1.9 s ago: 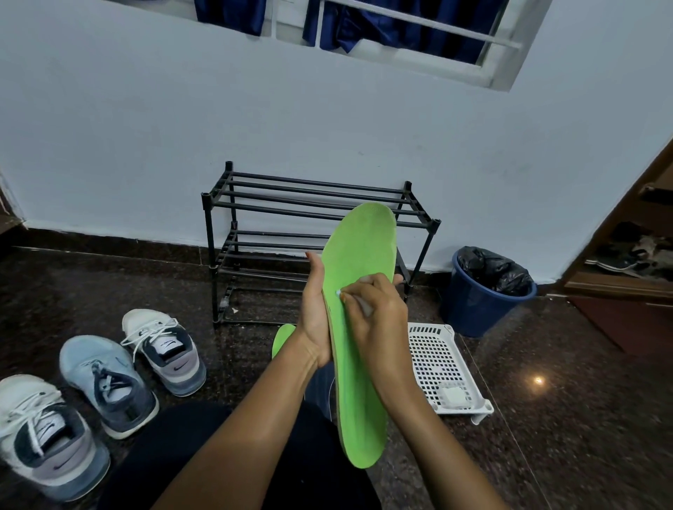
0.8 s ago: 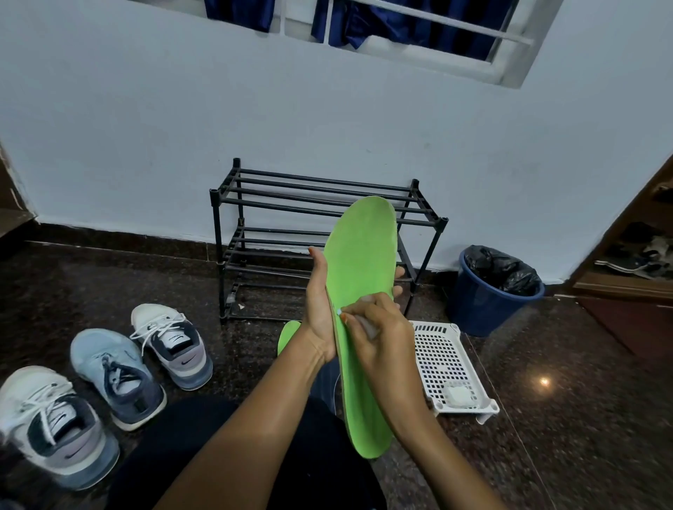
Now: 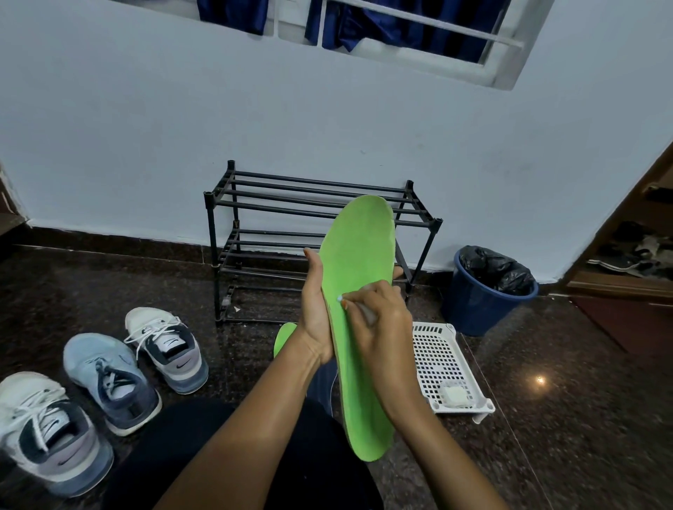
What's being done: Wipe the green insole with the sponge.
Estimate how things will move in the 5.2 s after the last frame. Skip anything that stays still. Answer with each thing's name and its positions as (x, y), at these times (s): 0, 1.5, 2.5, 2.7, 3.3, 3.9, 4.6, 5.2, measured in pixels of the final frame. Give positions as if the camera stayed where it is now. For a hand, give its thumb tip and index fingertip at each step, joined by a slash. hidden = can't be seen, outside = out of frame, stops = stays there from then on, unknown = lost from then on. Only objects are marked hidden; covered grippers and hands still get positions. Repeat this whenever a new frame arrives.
small light blue sponge: (341, 299) (355, 286) (331, 304) (350, 284) (351, 290) (365, 278) (370, 267) (367, 270)
right hand: (347, 301)/(340, 298) (358, 287)/(357, 283) (334, 307)/(330, 302) (352, 287)/(349, 282) (358, 294)/(354, 288) (370, 282)/(367, 275) (378, 272)/(373, 266) (374, 274)/(370, 267)

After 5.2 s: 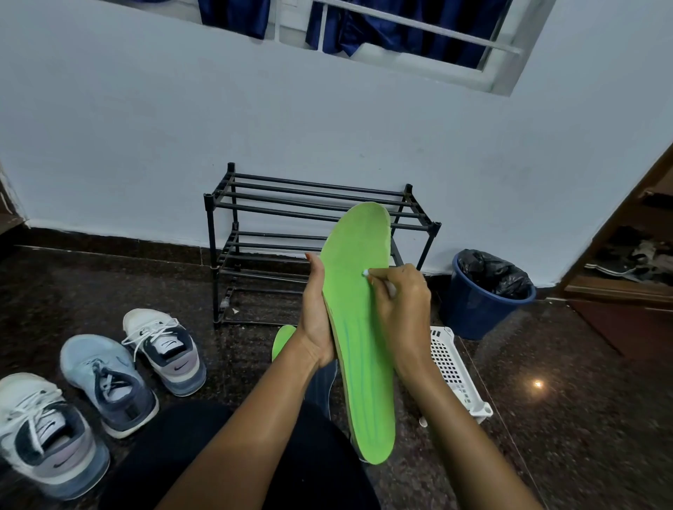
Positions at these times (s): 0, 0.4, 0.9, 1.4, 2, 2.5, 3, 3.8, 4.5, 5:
small light blue sponge: (366, 273) (361, 287) (354, 301) (350, 306) (344, 307) (350, 299) (359, 286) (341, 304) (333, 317) (341, 310)
right hand: (373, 277)/(370, 270) (368, 290)/(363, 283) (359, 304)/(356, 298) (355, 310)/(351, 303) (350, 312)/(345, 307) (356, 305)/(349, 298) (367, 288)/(361, 283) (350, 308)/(343, 303) (342, 321)/(335, 319) (350, 322)/(347, 317)

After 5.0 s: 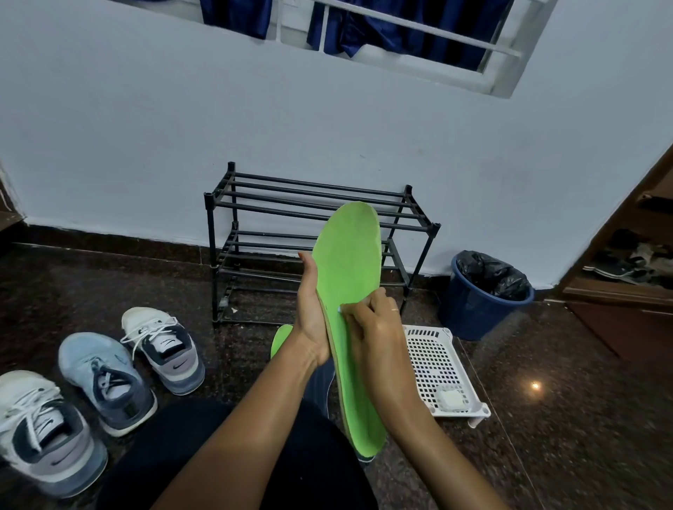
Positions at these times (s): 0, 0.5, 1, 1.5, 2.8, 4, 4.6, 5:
small light blue sponge: (341, 309) (342, 305) (339, 320) (336, 328) (349, 306) (337, 326) stops
right hand: (350, 321)/(347, 317) (353, 314)/(349, 313) (347, 325)/(342, 325) (339, 332)/(332, 329) (352, 308)/(349, 302) (343, 328)/(335, 328) (347, 334)/(345, 341) (346, 338)/(343, 341)

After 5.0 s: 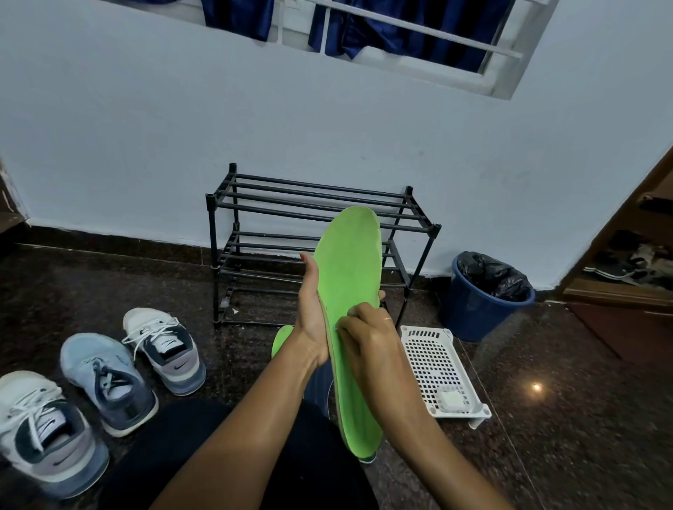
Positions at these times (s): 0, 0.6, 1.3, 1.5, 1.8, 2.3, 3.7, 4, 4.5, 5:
green insole: (349, 321) (349, 320) (351, 319) (350, 320) (352, 320) (350, 318) (351, 316) (349, 314) (352, 297) (355, 296)
small light blue sponge: (338, 327) (337, 330) (341, 320) (349, 308) (351, 314) (347, 320) (350, 313) (356, 305) (359, 287) (363, 286)
left hand: (306, 253)/(373, 276) (302, 253)/(371, 274) (305, 251)/(373, 276) (306, 252)/(368, 273) (308, 251)/(371, 275) (304, 253)/(369, 273) (303, 252)/(373, 271) (301, 252)/(370, 267) (339, 258)/(386, 278) (328, 254)/(379, 273)
right hand: (347, 339)/(344, 341) (347, 341)/(343, 344) (355, 335)/(350, 335) (357, 319)/(352, 318) (357, 320)/(353, 316) (351, 324)/(345, 320) (355, 316)/(349, 311) (362, 307)/(353, 301) (361, 290)/(361, 275) (372, 293)/(366, 280)

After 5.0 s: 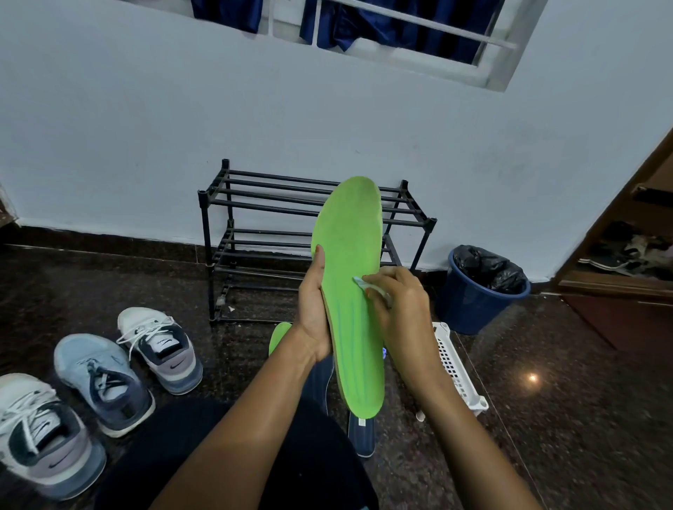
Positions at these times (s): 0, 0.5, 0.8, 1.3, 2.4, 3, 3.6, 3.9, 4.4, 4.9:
small light blue sponge: (359, 282) (353, 283) (330, 299) (327, 301) (326, 306) (328, 307) (332, 303) (336, 288) (341, 282) (347, 290)
left hand: (322, 249)/(374, 268) (308, 249)/(372, 269) stops
right hand: (367, 288)/(361, 275) (358, 287)/(355, 280) (336, 301)/(332, 296) (335, 303)/(329, 299) (334, 310)/(328, 305) (335, 311)/(329, 307) (338, 307)/(332, 303) (344, 290)/(341, 288) (348, 285)/(345, 281) (351, 291)/(349, 289)

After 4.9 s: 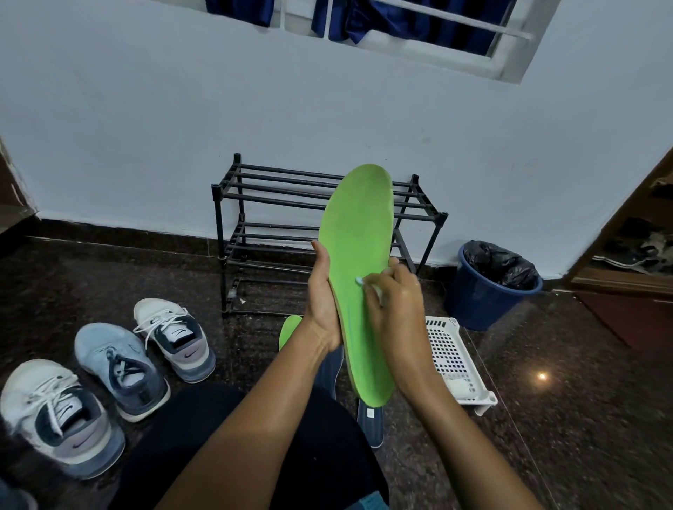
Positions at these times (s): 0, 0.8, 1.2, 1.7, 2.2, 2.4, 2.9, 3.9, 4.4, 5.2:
small light blue sponge: (360, 282) (348, 291) (365, 284) (367, 282) (363, 285) (366, 280) (370, 285) (374, 291) (368, 287) (367, 297)
right hand: (364, 283)/(362, 281) (356, 299)/(353, 290) (373, 297)/(373, 285) (374, 293)/(375, 288) (371, 296)/(374, 292) (373, 291)/(374, 286) (377, 297)/(376, 287) (381, 311)/(379, 294) (373, 292)/(372, 286) (372, 311)/(369, 297)

